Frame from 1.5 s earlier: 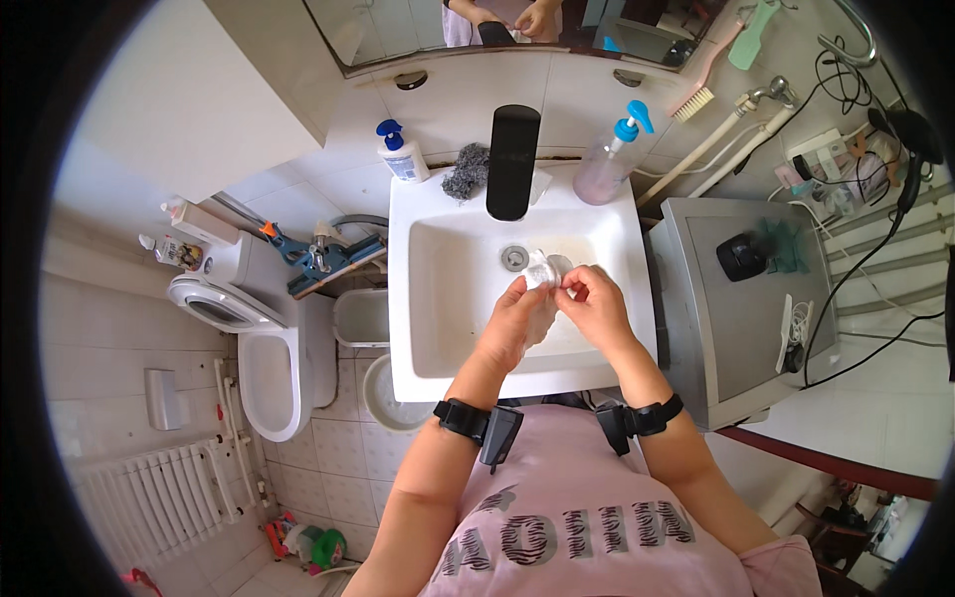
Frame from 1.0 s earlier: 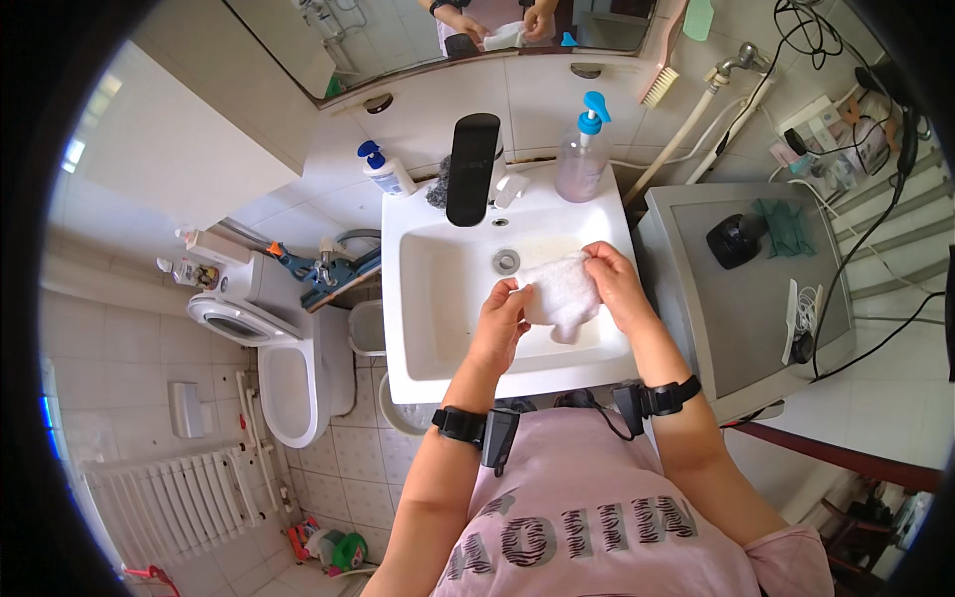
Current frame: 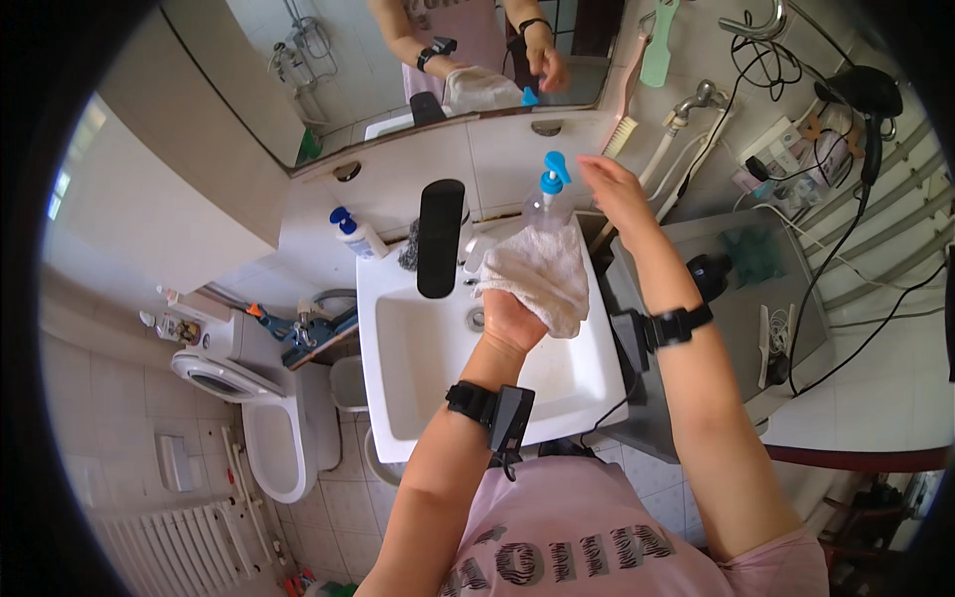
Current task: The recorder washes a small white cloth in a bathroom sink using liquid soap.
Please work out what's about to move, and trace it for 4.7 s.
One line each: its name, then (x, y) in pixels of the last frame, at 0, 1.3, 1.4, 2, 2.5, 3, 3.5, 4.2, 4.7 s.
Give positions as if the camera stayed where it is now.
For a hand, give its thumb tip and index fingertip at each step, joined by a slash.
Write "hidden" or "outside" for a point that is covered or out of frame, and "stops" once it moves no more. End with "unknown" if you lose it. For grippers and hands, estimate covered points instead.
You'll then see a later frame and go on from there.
small white cloth: (537, 275) (537, 285) (533, 310) (501, 346) (505, 354) (482, 360) (501, 339) (502, 355) (473, 347)
left hand: (512, 246)/(547, 230) (513, 253)/(551, 248) (505, 281)/(539, 278) (500, 340)/(517, 336) (483, 327)/(504, 324) (474, 335)/(496, 332) (471, 332)/(509, 322) (478, 325)/(498, 330) (473, 334)/(493, 331)
right hand: (584, 169)/(580, 166) (584, 258)/(565, 255) (573, 294)/(557, 290) (484, 357)/(499, 351) (491, 326)/(501, 331) (467, 359)/(477, 356) (524, 308)/(502, 304) (488, 340)/(498, 339) (467, 359)/(477, 355)

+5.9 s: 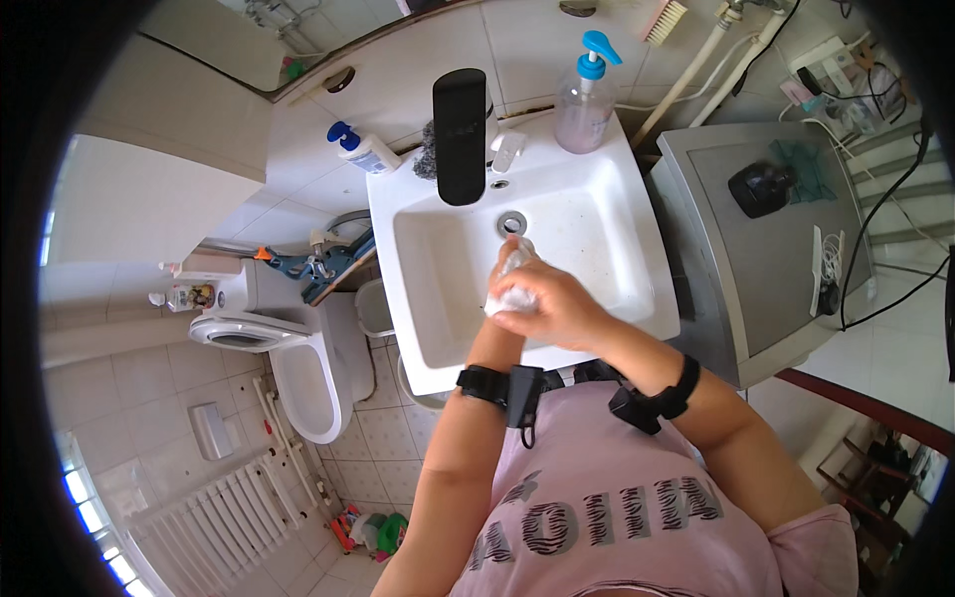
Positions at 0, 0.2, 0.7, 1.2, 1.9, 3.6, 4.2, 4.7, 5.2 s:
small white cloth: (513, 284) (552, 260) (527, 270) (550, 265) (539, 266) (555, 234) (524, 285) (558, 249) (561, 259)
left hand: (510, 236)/(531, 238) (527, 240)/(548, 239) (517, 241)/(537, 241) (524, 230)/(542, 230) (524, 232)/(537, 228) (502, 234)/(519, 232) (511, 239)/(530, 243) (538, 239)/(543, 245) (538, 238)/(556, 245)
right hand: (527, 280)/(523, 261) (533, 245)/(544, 238) (516, 274)/(525, 268) (546, 220)/(551, 229) (527, 282)/(524, 260) (597, 236)/(581, 217) (503, 269)/(519, 269) (568, 235)/(563, 227) (546, 214)/(559, 228)

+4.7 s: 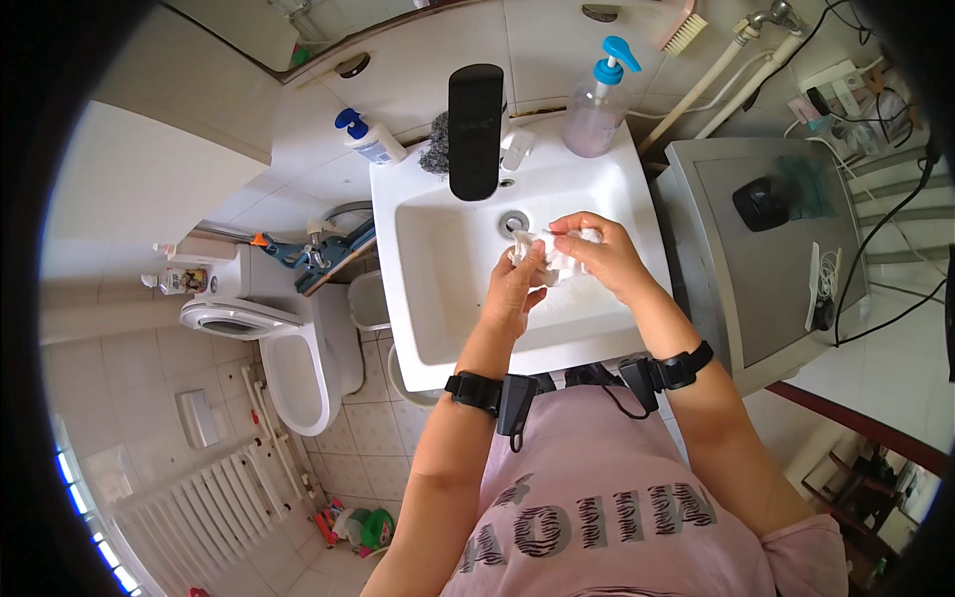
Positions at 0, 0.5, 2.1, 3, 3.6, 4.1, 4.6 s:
small white cloth: (554, 254) (556, 263) (624, 137) (577, 230) (534, 285) (553, 264) (513, 257)
left hand: (534, 242)/(538, 249) (533, 241)/(551, 249) (592, 102)/(606, 104) (542, 185)/(564, 191) (530, 243)/(537, 233) (530, 234)/(549, 233) (508, 238)/(529, 239)
right hand: (565, 240)/(559, 231) (542, 218)/(555, 232) (605, 38)/(599, 44) (602, 212)/(579, 206) (512, 276)/(527, 268) (535, 229)/(548, 233) (506, 274)/(519, 269)

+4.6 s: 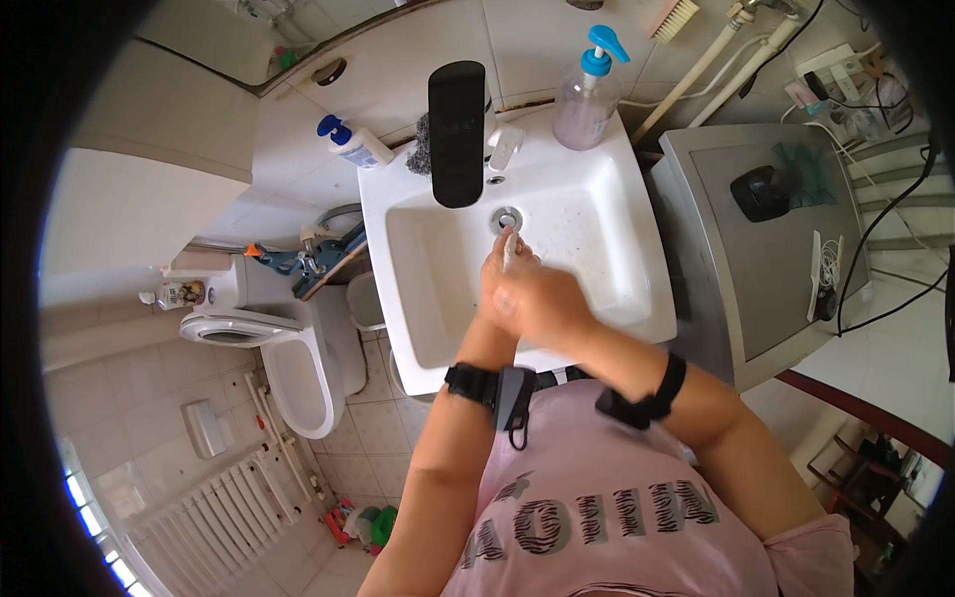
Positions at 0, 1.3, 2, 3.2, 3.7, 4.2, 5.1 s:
small white cloth: (510, 257) (519, 278) (539, 248) (540, 247) (572, 244) (537, 286) (545, 263)
left hand: (505, 237)/(527, 236) (507, 241)/(525, 246) (476, 227)/(498, 232) (510, 229)/(533, 233) (497, 247)/(525, 243) (520, 234)/(534, 235) (511, 239)/(536, 234)
right hand: (503, 275)/(516, 269) (506, 291)/(522, 289) (560, 226)/(550, 234) (559, 225)/(569, 220) (603, 220)/(567, 225) (525, 295)/(524, 281) (553, 274)/(534, 239)

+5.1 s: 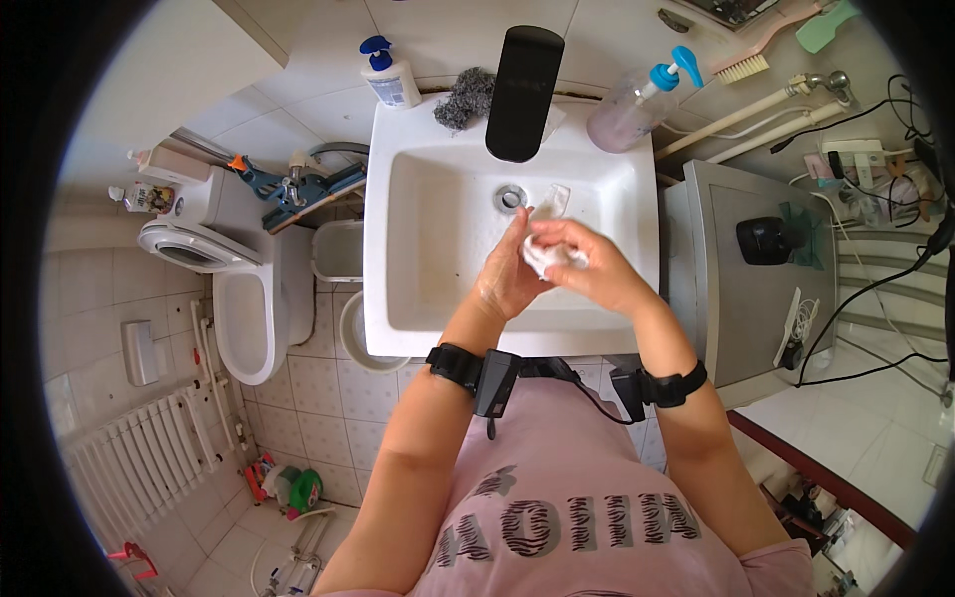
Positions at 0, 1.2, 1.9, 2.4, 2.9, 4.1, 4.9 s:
small white cloth: (551, 248) (549, 235) (557, 250) (510, 278) (532, 229) (460, 216) (461, 215)
left hand: (521, 215)/(544, 217) (500, 194)/(531, 203) (536, 222)/(554, 231) (521, 229)/(538, 228) (465, 202)/(480, 208) (430, 199)/(451, 195) (433, 199)/(455, 198)
right hand: (560, 259)/(549, 221) (563, 211)/(560, 229) (544, 208)/(556, 223) (510, 245)/(529, 240) (596, 224)/(578, 214) (542, 136)/(534, 157) (535, 159)/(531, 175)

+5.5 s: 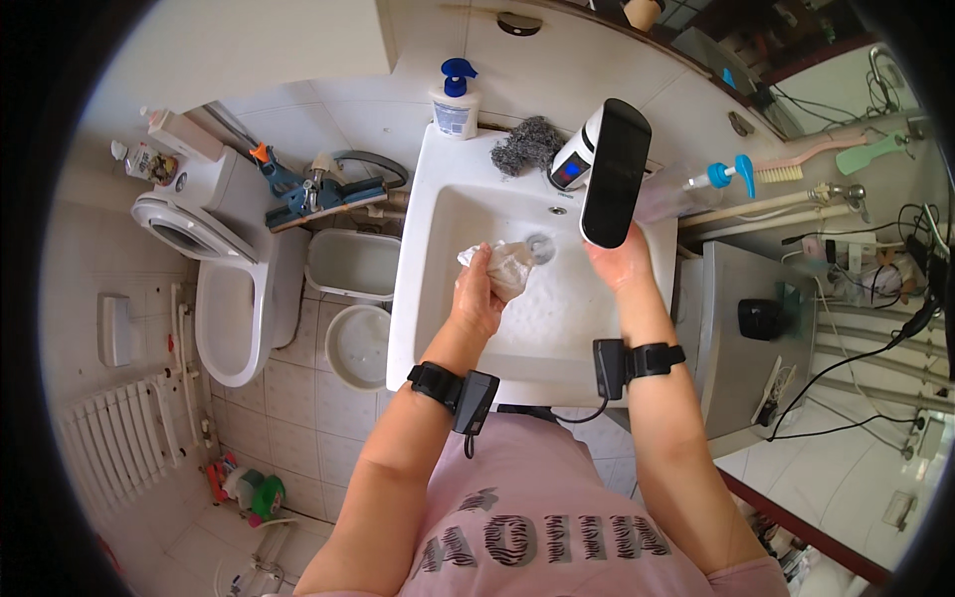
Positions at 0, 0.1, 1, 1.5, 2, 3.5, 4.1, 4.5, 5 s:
small white cloth: (503, 267) (501, 268) (491, 273) (486, 283) (484, 286) (500, 273) (542, 248) (547, 248) (558, 254)
left hand: (485, 246)/(498, 249) (482, 247)/(496, 250) (471, 253)/(486, 256) (463, 264)/(476, 265) (461, 270)/(473, 270) (479, 254)/(495, 253) (514, 247)/(508, 242) (518, 260)/(508, 255) (545, 226)/(525, 220)
right hand: (612, 204)/(599, 193) (598, 222)/(585, 216) (594, 229)/(585, 227) (557, 220)/(553, 221) (531, 214)/(533, 222) (541, 224)/(537, 223) (581, 220)/(562, 221) (570, 233)/(565, 222) (560, 244)/(549, 223)

